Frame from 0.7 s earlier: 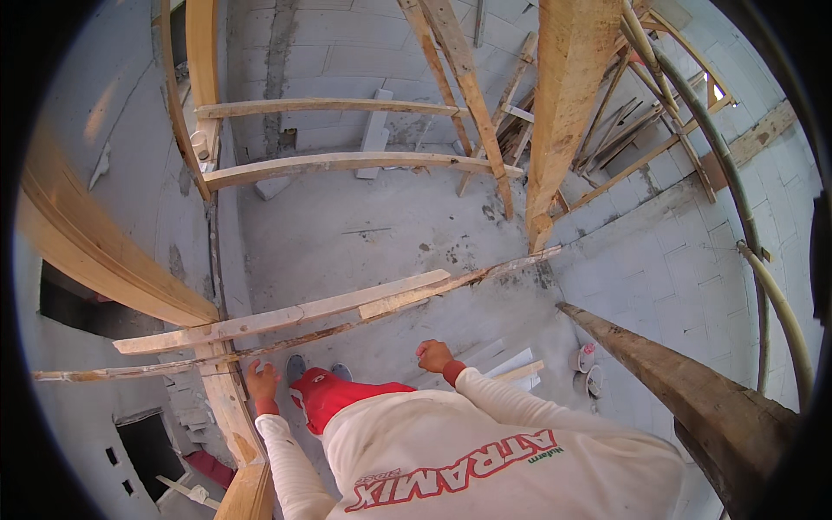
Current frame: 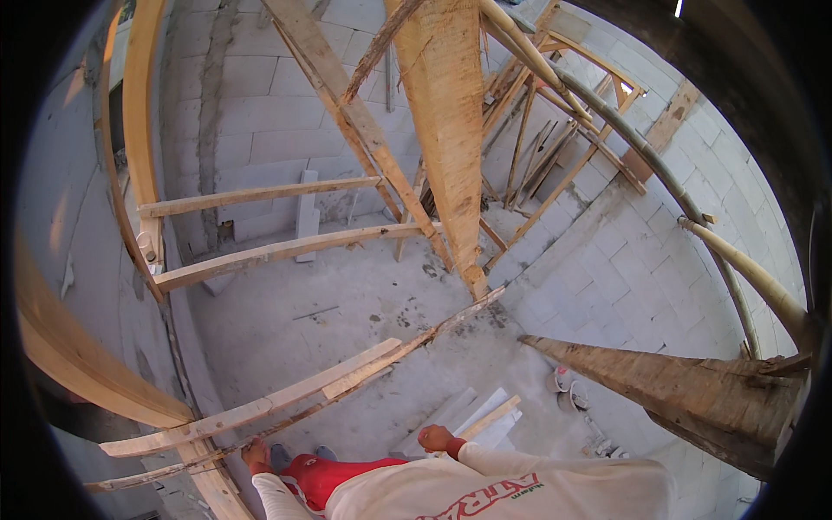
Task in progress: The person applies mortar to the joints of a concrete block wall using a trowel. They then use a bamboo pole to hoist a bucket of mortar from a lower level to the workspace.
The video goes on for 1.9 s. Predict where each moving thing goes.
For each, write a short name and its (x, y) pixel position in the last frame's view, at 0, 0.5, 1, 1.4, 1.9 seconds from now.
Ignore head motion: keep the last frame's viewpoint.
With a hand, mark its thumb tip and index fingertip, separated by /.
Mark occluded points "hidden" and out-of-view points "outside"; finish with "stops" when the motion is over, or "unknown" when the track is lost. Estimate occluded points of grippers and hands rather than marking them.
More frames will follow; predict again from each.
left hand: (255, 436)/(250, 433) (264, 447)/(257, 448) (311, 441)/(312, 435) (337, 446)/(343, 438) (382, 405)/(386, 394)
right hand: (418, 439)/(420, 442) (414, 446)/(412, 442) (420, 431)/(421, 431) (425, 416)/(425, 418) (461, 389)/(460, 390)

